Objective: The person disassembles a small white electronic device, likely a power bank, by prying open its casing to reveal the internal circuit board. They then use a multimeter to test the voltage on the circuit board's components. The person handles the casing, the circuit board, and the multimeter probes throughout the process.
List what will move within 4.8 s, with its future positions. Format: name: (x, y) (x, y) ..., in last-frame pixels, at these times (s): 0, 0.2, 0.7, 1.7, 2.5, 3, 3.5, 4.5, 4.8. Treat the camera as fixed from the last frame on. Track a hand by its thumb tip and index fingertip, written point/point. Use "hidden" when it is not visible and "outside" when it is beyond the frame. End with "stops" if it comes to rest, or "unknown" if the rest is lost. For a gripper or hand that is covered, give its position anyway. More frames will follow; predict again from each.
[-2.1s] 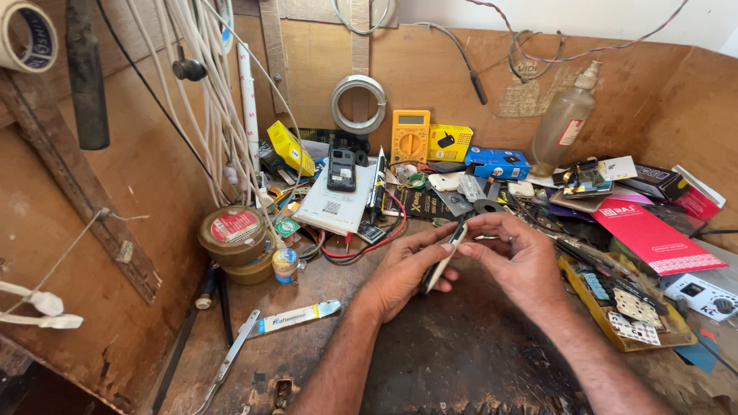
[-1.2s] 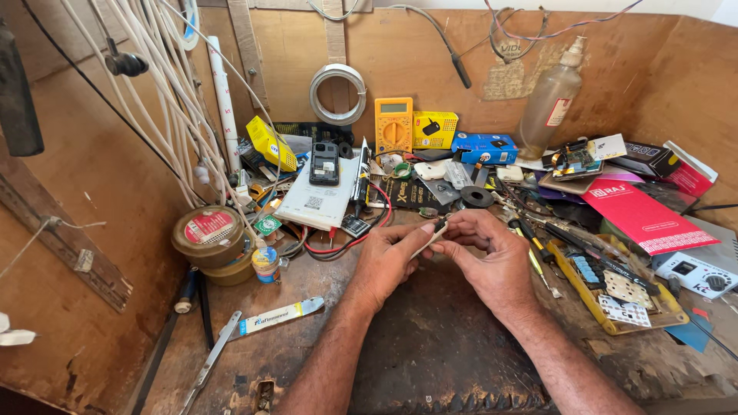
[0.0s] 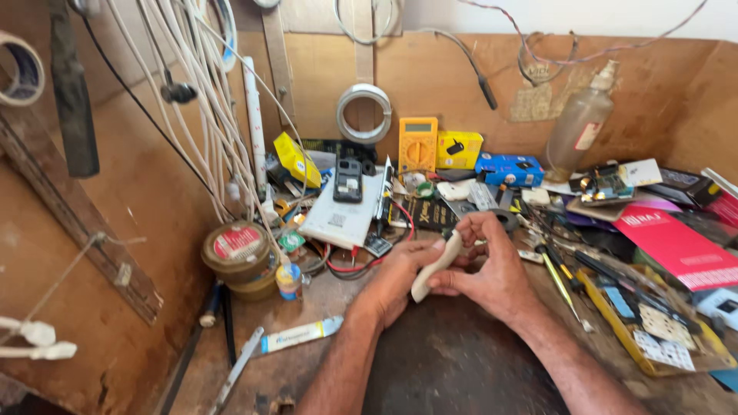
white phone back cover: (438, 265) (442, 268) (445, 269) (461, 249) (452, 248) (424, 243) (426, 244) stops
black keypad phone body: (444, 239) (454, 244) (458, 248) (456, 264) (437, 256) (425, 251) (423, 250) (428, 252) (429, 252)
left hand: (442, 242)/(462, 250) (449, 249)/(466, 252) (451, 251)/(468, 252) (409, 227)/(453, 254) (452, 254)/(456, 242) (428, 239)/(413, 210) (428, 239)/(408, 208) (434, 242)/(420, 216) (434, 242)/(418, 214)
right hand: (433, 278)/(458, 232) (433, 278)/(470, 238) (434, 280)/(473, 247) (473, 269)/(468, 236) (459, 281)/(447, 232) (468, 260)/(457, 236) (454, 278)/(450, 258) (454, 279)/(457, 233) (454, 280)/(457, 233)

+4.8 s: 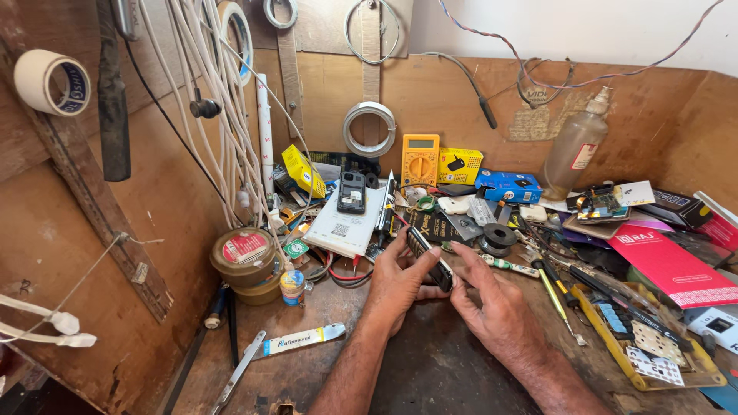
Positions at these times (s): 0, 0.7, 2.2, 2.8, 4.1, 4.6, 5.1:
white phone back cover: (431, 252) (430, 250) (461, 246) (431, 257) (442, 262) (432, 254) (432, 259)
black keypad phone body: (430, 261) (425, 253) (463, 256) (427, 266) (441, 269) (427, 257) (428, 264)
left hand: (435, 251)/(421, 224) (427, 249)/(410, 215) (426, 247)/(413, 219) (419, 244)/(427, 233) (443, 257)/(427, 227) (434, 251)/(417, 217) (426, 262)/(399, 230)
right hand: (453, 288)/(458, 243) (452, 289)/(448, 269) (468, 272)/(477, 246) (455, 288)/(450, 268) (459, 284)/(456, 261) (454, 289)/(451, 269) (314, 341)/(321, 314)

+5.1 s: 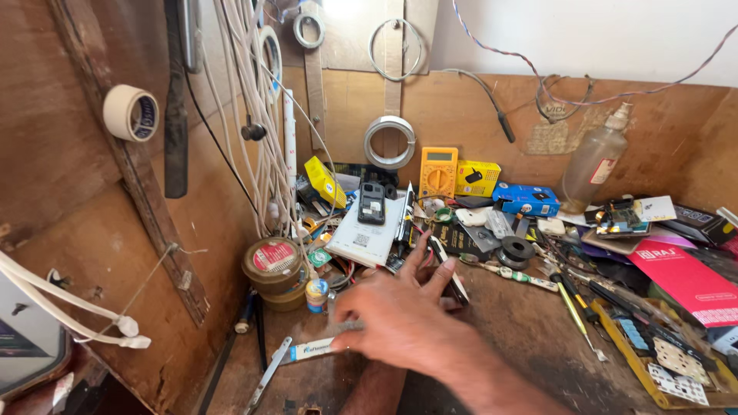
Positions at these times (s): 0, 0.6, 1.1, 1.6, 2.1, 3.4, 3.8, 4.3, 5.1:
white phone back cover: (451, 270) (439, 257) (452, 262) (468, 246) (460, 250) (452, 253) (451, 257) (448, 258) (444, 257)
flat pry tool with blue and white label: (323, 347) (335, 313) (492, 256) (503, 266) (490, 282) (491, 288) (491, 288) (485, 282) (481, 287)
left hand: (445, 272)/(419, 241) (415, 259)/(425, 236) (437, 257)/(436, 244) (441, 242)/(425, 223) (449, 246)/(423, 227) (457, 248)/(431, 221) (457, 248)/(431, 223) (455, 248)/(431, 222) (462, 251)/(438, 221)
right hand: (340, 347)/(346, 321) (351, 324)/(348, 305) (496, 263)/(493, 258) (494, 268)/(496, 251) (479, 276)/(481, 270) (473, 279)/(476, 272) (473, 279)/(473, 274) (473, 279)/(470, 275) (469, 286)/(471, 271)

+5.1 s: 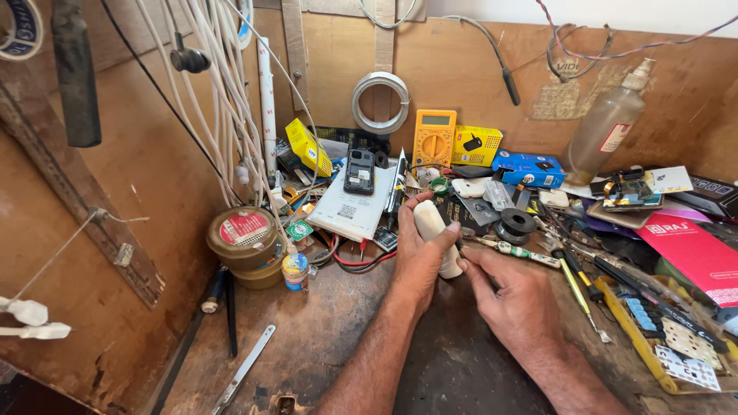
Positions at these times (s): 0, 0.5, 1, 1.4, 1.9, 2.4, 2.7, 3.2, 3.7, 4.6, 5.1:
white phone back cover: (437, 237) (432, 242) (427, 240) (463, 249) (508, 229) (530, 207) stops
black keypad phone body: hidden (456, 269) (460, 238) (564, 202) (587, 201) (507, 205) (449, 227) (442, 232) (428, 238) (445, 239) (444, 237)
flat pry tool with blue and white label: (477, 270) (491, 262) (501, 258) (587, 237) (609, 237) (546, 245) (513, 252) (498, 244) (498, 249) (490, 265) (484, 265)
left hand: (457, 229)/(431, 194) (444, 229)/(422, 198) (409, 218)/(428, 208) (455, 231)/(444, 233) (499, 250)/(486, 210) (461, 224)/(458, 189) (445, 225)/(438, 205) (432, 227)/(432, 206) (405, 213)/(428, 207) (448, 227)/(431, 199) (448, 228)/(431, 197)
right hand: (463, 269)/(467, 252) (464, 258)/(473, 250) (480, 257)/(482, 249) (569, 226)/(575, 228) (589, 221)/(594, 227) (523, 233)/(532, 226) (490, 245)/(495, 235) (495, 244)/(487, 233) (487, 253)/(488, 237) (474, 261)/(476, 241) (469, 264)/(471, 243)

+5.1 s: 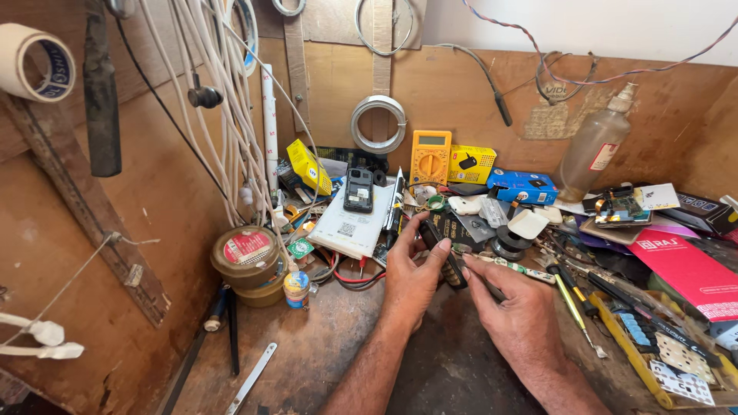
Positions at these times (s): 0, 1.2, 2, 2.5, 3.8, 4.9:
black keypad phone body: (443, 252) (449, 253) (443, 251) (451, 258) (451, 265) (451, 258)
flat pry tool with blue and white label: (482, 280) (485, 252) (460, 239) (462, 235) (493, 285) (506, 290)
left hand: (446, 244)/(430, 214) (461, 259)/(433, 211) (460, 258)/(435, 216) (447, 246)/(437, 222) (438, 235)/(438, 229) (456, 251)/(432, 221)
right hand: (467, 279)/(469, 258) (479, 254)/(482, 235) (449, 240)/(451, 226) (459, 241)/(460, 227) (478, 283)/(479, 266) (494, 288)/(497, 267)

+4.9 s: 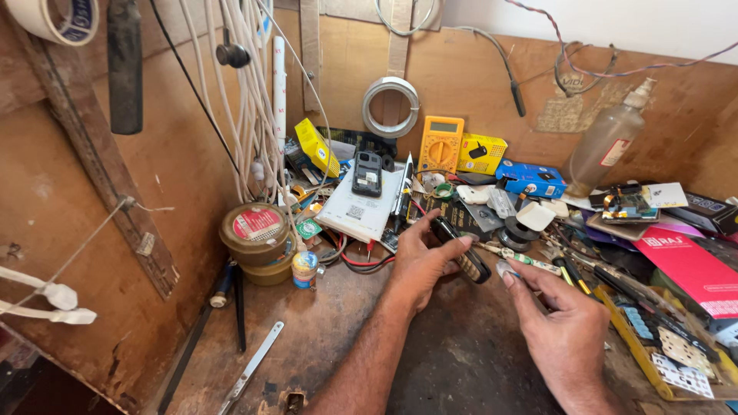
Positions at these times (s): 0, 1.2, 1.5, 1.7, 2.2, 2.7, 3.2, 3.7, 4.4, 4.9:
flat pry tool with blue and white label: (519, 282) (506, 274) (504, 278) (504, 279) (505, 282) (512, 277) (516, 262) (509, 276) stops
left hand: (467, 242)/(442, 211) (463, 250)/(450, 205) (466, 250)/(452, 208) (466, 251)/(452, 210) (466, 253)/(451, 211) (451, 242)/(442, 208) (458, 231)/(441, 215) stops
right hand: (506, 279)/(511, 259) (473, 279)/(486, 266) (475, 281)/(483, 276) (479, 278)/(480, 261) (483, 275)/(481, 261) (487, 273)/(489, 278) (510, 264)/(503, 264) (499, 272)/(504, 257) (496, 273)/(500, 257) (494, 276)/(498, 265)

